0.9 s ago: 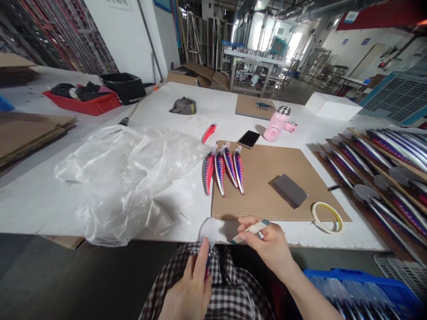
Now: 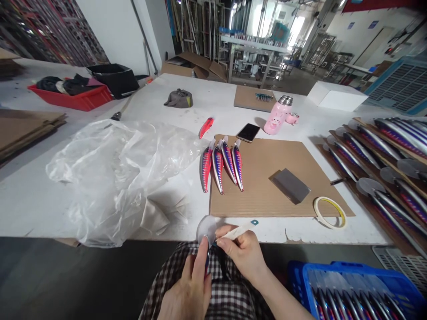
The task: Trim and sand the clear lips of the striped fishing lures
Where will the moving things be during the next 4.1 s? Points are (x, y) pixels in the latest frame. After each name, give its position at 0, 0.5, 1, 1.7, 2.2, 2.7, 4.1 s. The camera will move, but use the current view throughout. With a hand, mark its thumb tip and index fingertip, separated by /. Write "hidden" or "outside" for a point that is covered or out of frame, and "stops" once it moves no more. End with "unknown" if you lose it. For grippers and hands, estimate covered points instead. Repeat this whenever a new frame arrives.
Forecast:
tape-wrapped craft knife: (236, 232) (236, 231) (237, 232) (238, 234) (237, 234) (243, 236) (243, 270)
right hand: (218, 239)/(215, 238) (222, 237)/(215, 237) (221, 238)/(215, 238) (221, 240)/(215, 240) (220, 241)/(214, 241) (225, 236)/(217, 234) (223, 259)/(216, 262)

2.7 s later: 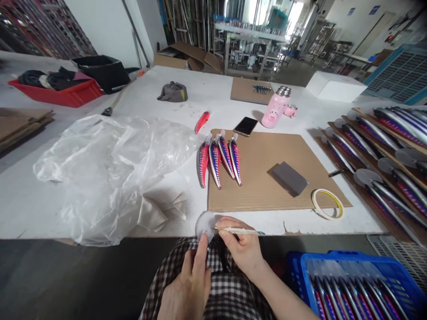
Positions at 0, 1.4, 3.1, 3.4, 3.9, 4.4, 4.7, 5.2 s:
dark grey sanding sponge: (291, 179) (291, 179) (285, 174) (236, 220) (223, 220) stops
tape-wrapped craft knife: (240, 231) (241, 264) (250, 196) stops
right hand: (223, 231)/(215, 229) (222, 253)/(215, 256) (281, 179)/(283, 166) (245, 225)/(236, 203) (225, 240)/(215, 220) stops

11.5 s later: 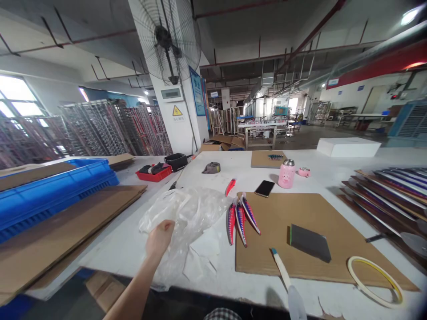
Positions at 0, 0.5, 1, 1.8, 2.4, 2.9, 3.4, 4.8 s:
left hand: (175, 221)/(172, 225) (222, 286)/(218, 304) outside (250, 319)/(245, 307) outside outside outside outside

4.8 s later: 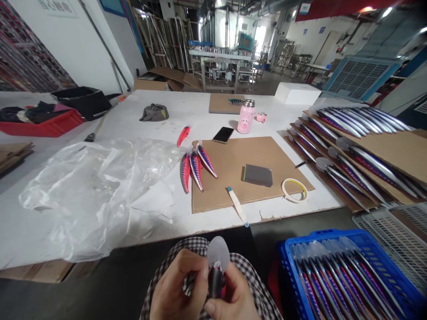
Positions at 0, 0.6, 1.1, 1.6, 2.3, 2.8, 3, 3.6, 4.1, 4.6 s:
striped fishing lure with clear lip: (216, 281) (219, 280) (218, 281) (219, 275) (224, 264) (221, 271) (221, 271) (225, 276) (225, 280) (227, 276)
left hand: (203, 267)/(203, 276) (204, 271)/(210, 279) (204, 272)/(210, 281) (197, 266)/(205, 263) (209, 260)/(208, 254) (206, 257)/(210, 260) (206, 257)/(210, 261) (205, 267)/(211, 258) (212, 265)/(218, 264) (214, 268)/(222, 271)
right hand: (211, 311)/(206, 265) (209, 313)/(206, 270) (207, 312)/(207, 270) (207, 297)/(214, 253) (219, 275)/(219, 245) (211, 290)/(211, 250) (210, 291)/(209, 252) (220, 314)/(211, 265) (220, 317)/(208, 266) (214, 302)/(214, 262)

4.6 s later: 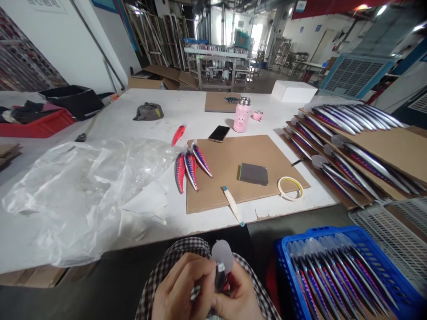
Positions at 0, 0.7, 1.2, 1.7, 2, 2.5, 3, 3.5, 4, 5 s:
left hand: (207, 271)/(215, 273) (205, 271)/(213, 276) (204, 274)/(211, 276) (204, 272)/(209, 274) (207, 275)/(213, 275) (204, 273)/(211, 277) (208, 273)/(216, 280) stops

